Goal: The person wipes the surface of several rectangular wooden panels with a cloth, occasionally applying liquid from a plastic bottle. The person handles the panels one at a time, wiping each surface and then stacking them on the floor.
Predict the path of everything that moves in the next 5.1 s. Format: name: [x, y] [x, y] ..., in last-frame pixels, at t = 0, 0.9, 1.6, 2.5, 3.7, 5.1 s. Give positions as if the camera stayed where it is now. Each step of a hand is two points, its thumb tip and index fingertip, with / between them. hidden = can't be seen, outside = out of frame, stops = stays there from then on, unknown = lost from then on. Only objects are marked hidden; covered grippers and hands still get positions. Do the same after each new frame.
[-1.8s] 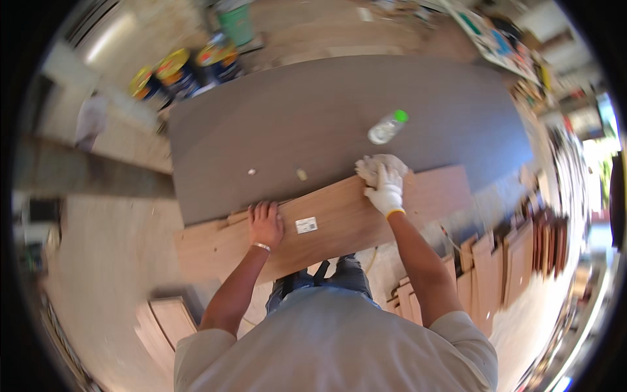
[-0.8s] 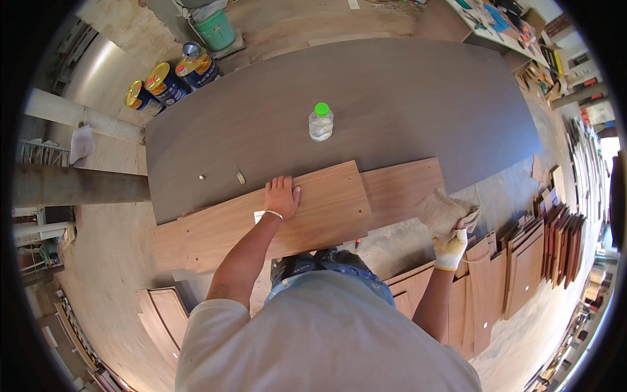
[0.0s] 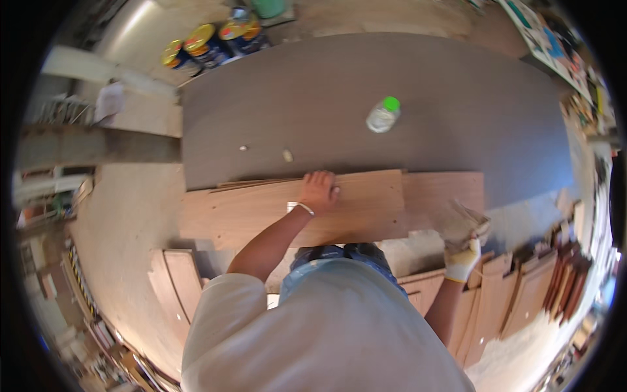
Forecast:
grey wiping cloth: [460, 223] [469, 257] [465, 259] [431, 225] [421, 183] [393, 209]
clear plastic bottle with green cap: [383, 116] [383, 116] [383, 116] [383, 116] [378, 137] [347, 125]
wooden panel with white label: [306, 210] [317, 214] [328, 213] [340, 210] [340, 210] [308, 206]
left hand: [336, 189]/[331, 175] [318, 186]/[316, 173] [331, 180]/[328, 171] [338, 151]/[335, 133] [388, 141]/[397, 139] [292, 202]/[292, 181]
right hand: [474, 233]/[469, 220] [474, 287]/[482, 260] [478, 283]/[481, 261] [442, 241]/[446, 220] [431, 194]/[428, 182] [380, 231]/[390, 216]

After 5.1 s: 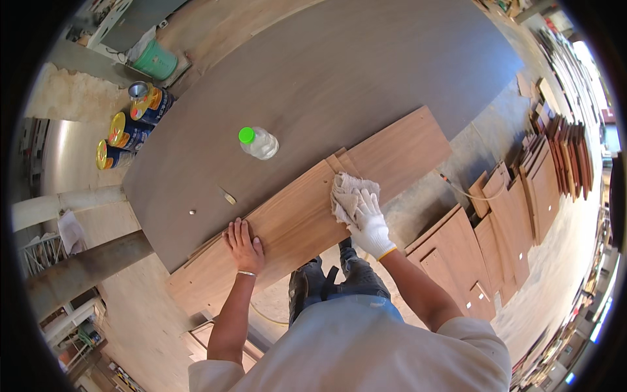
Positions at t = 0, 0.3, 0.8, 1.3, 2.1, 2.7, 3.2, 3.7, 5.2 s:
grey wiping cloth: [351, 194] [320, 151] [339, 174] [357, 200] [370, 242] [341, 198] [360, 172] [315, 165] [225, 233]
wooden panel with white label: [274, 233] [277, 227] [277, 230] [282, 231] [284, 230] [272, 237] [272, 245] [258, 256] [280, 238]
left hand: [255, 238]/[244, 220] [257, 238]/[244, 219] [256, 240]/[242, 221] [257, 240]/[242, 221] [256, 237]/[243, 218] [260, 234]/[245, 216] [274, 234]/[258, 216] [244, 272]/[225, 262] [235, 281]/[214, 274]
right hand: [350, 223]/[352, 203] [322, 170]/[319, 152] [336, 195]/[333, 176] [352, 215]/[347, 203] [379, 253]/[376, 241] [349, 220]/[342, 200] [365, 191]/[365, 179] [324, 191]/[306, 169] [238, 248]/[226, 237]

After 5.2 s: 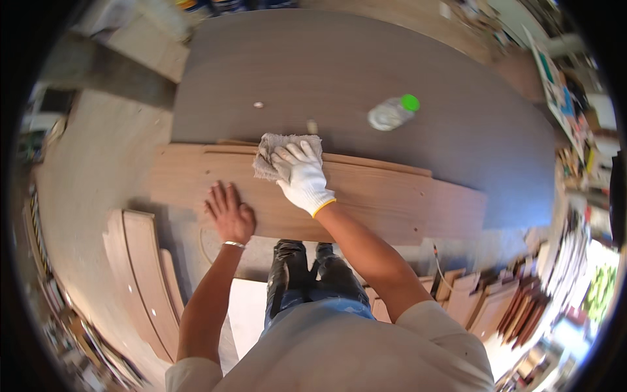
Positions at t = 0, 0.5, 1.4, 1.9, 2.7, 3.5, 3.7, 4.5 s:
grey wiping cloth: [282, 154] [241, 149] [221, 149] [219, 173] [403, 260] [434, 222] [358, 205] [434, 229]
wooden panel with white label: [313, 198] [305, 188] [309, 182] [310, 187] [317, 188] [312, 182] [307, 177] [327, 184]
left hand: [241, 206]/[227, 183] [277, 196]/[259, 175] [292, 211]/[288, 191] [292, 215]/[287, 193] [308, 171]/[315, 146] [281, 148]/[293, 124] [275, 147]/[287, 122] [280, 139]/[280, 124]
right hand: [283, 177]/[280, 158] [246, 178]/[238, 161] [229, 180]/[219, 171] [224, 201]/[213, 182] [384, 256]/[401, 255] [412, 215]/[428, 213] [332, 208]/[345, 194] [425, 234]/[427, 228]

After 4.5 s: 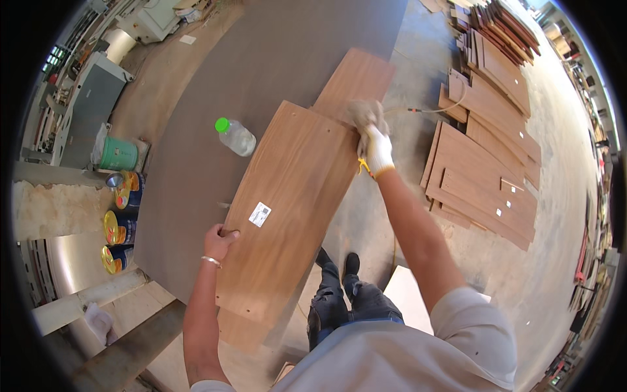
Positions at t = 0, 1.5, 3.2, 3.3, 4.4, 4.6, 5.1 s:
grey wiping cloth: [366, 118] [296, 118] [267, 162] [261, 177] [233, 301] [308, 330] [241, 310]
wooden panel with white label: [284, 211] [284, 212] [303, 199] [305, 202] [291, 233] [284, 238] [282, 224]
left hand: [236, 236]/[226, 231] [258, 238]/[238, 228] [310, 223]/[288, 207] [315, 226]/[294, 210] [317, 237]/[296, 224] [309, 239]/[288, 228] [317, 233]/[300, 218]
right hand: [366, 129]/[365, 123] [300, 128]/[298, 117] [289, 156]/[285, 141] [271, 182]/[264, 167] [249, 310]/[240, 310] [318, 325]/[315, 331] [254, 314]/[245, 319]

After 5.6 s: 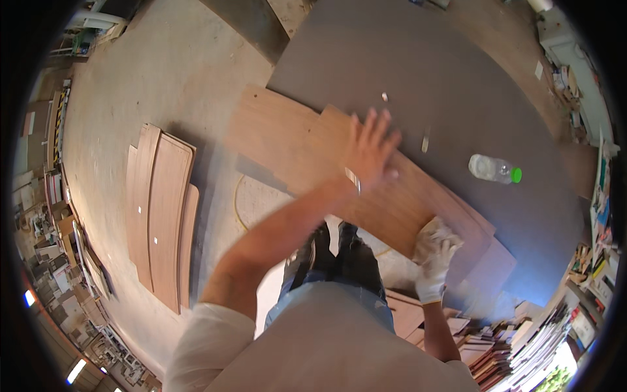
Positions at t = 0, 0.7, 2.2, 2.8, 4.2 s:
grey wiping cloth: [435, 240] [411, 254] [462, 271] [449, 230] [236, 180]
wooden panel with white label: [397, 196] [412, 216] [433, 224] [344, 245] [169, 213]
left hand: [395, 166]/[398, 134] [353, 152]/[354, 122] [357, 217]/[382, 208] [301, 250]/[317, 236] [191, 214]/[190, 209]
right hand: [420, 254]/[425, 241] [402, 267]/[404, 262] [452, 281]/[457, 274] [445, 245]/[447, 231] [234, 166]/[231, 162]

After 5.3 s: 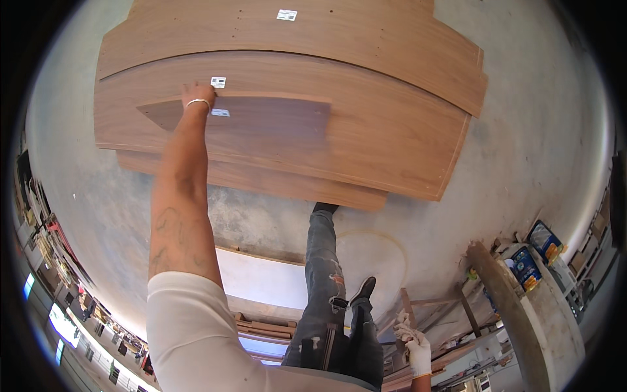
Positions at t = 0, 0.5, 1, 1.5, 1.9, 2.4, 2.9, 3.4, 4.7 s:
grey wiping cloth: [404, 328] [379, 344] outside [336, 391] [340, 381] [338, 386] [342, 382] [361, 390] [397, 391]
wooden panel with white label: [240, 122] [195, 103] [195, 103] hidden hidden hidden hidden hidden hidden
wooden panel with white label: [413, 366] [413, 366] [413, 366] [413, 366] [396, 376] outside [402, 387] outside outside
left hand: [209, 96]/[210, 93] [306, 219]/[307, 210] [395, 331]/[397, 328] [399, 367]/[403, 368] [390, 367]/[394, 367] [430, 376]/[435, 372] [431, 359]/[433, 353] [423, 362]/[433, 360] [417, 371]/[419, 375]
right hand: [407, 342]/[405, 331] [378, 351]/[378, 342] outside outside/[331, 389] [334, 386]/[334, 382] [334, 390]/[334, 388] [340, 388]/[336, 381] outside/[356, 390] outside/[392, 391]

